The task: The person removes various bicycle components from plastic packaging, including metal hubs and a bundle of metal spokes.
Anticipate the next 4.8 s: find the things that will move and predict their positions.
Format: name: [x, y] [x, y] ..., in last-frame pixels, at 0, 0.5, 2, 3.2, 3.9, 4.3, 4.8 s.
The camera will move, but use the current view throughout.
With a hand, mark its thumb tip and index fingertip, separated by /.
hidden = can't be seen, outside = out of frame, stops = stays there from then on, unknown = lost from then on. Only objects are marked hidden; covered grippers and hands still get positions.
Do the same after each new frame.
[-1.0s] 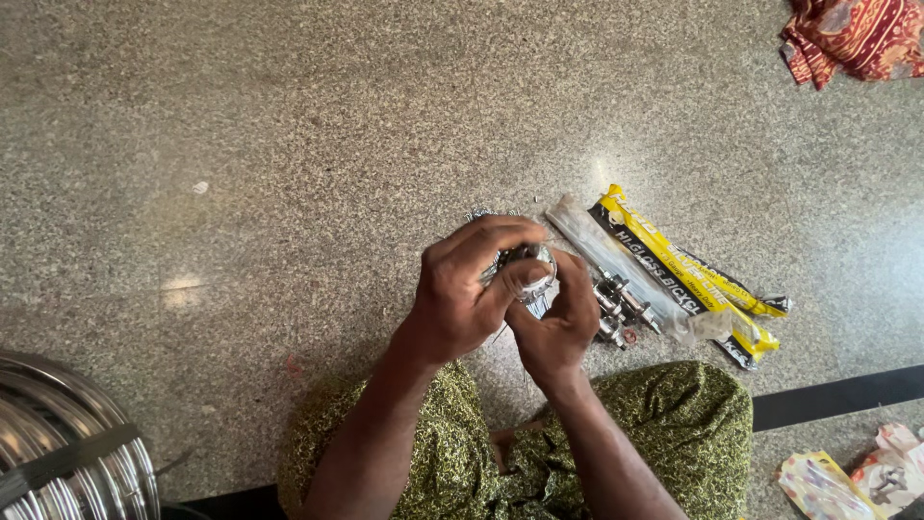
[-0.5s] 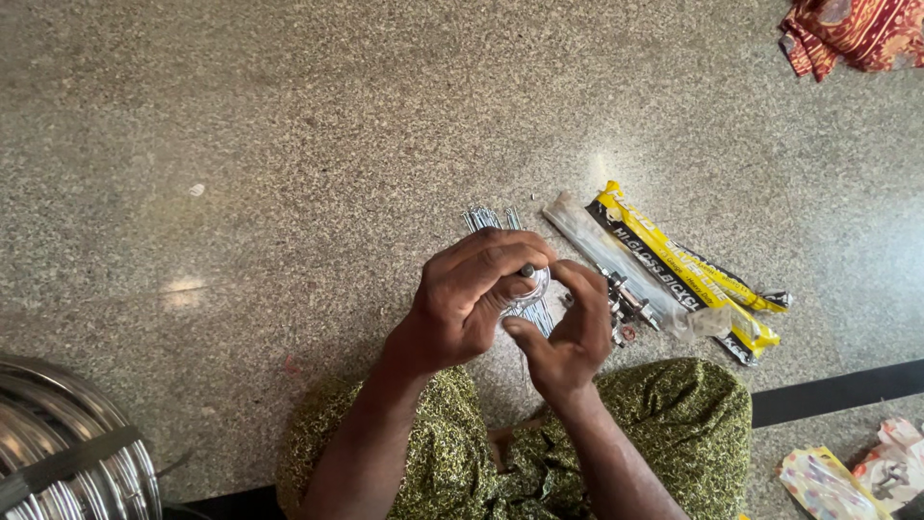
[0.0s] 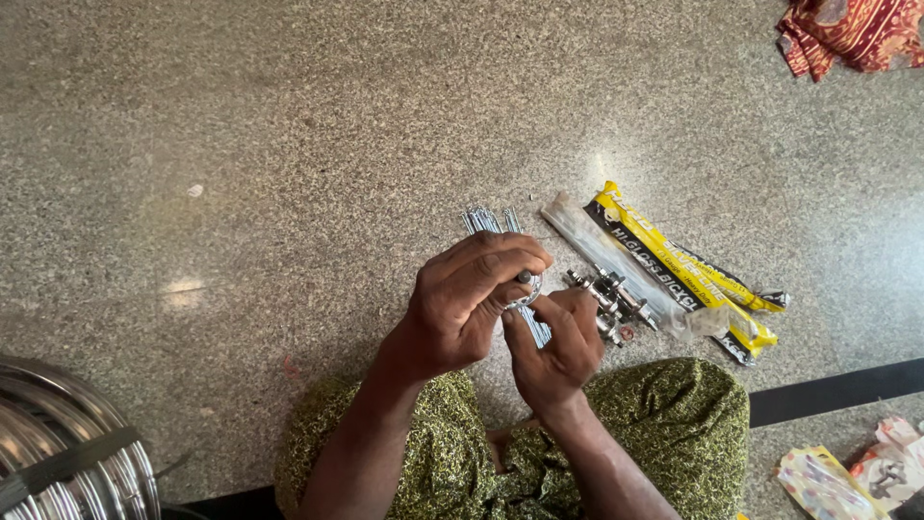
silver bicycle hub with spokes: [521, 287] [528, 293] [520, 315] [514, 321] [502, 305] [501, 310] [514, 308]
left hand: [527, 280]/[540, 266] [531, 280]/[544, 270] [523, 310]/[548, 308] [515, 317]/[538, 310] [516, 295]/[520, 287] [525, 301]/[519, 287] [539, 303]/[518, 294]
right hand: [508, 307]/[524, 300] [524, 309]/[530, 309] [547, 319]/[543, 306] [507, 332]/[518, 328] [520, 289]/[509, 284] [503, 285]/[492, 280] [502, 292]/[489, 273]

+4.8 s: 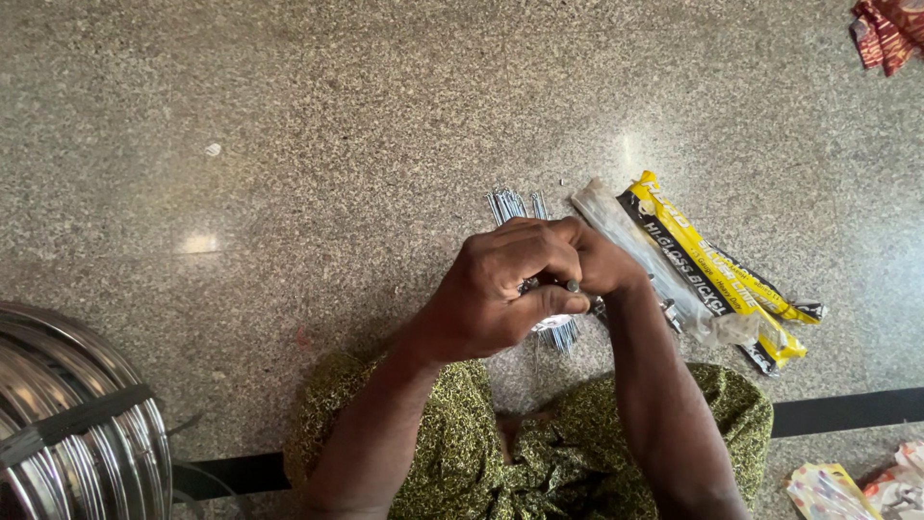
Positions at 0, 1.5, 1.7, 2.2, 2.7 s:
silver bicycle hub with spokes: [554, 305] [557, 305] [558, 307] [560, 313] [578, 351]
left hand: [591, 304]/[568, 293] [574, 293]/[582, 285] [579, 299]/[587, 290] [576, 302]/[593, 300] [627, 371]/[645, 362]
right hand: [538, 285]/[525, 263] [539, 357]/[529, 266] [536, 350]/[532, 269] [532, 343]/[538, 274] [542, 347]/[554, 308]

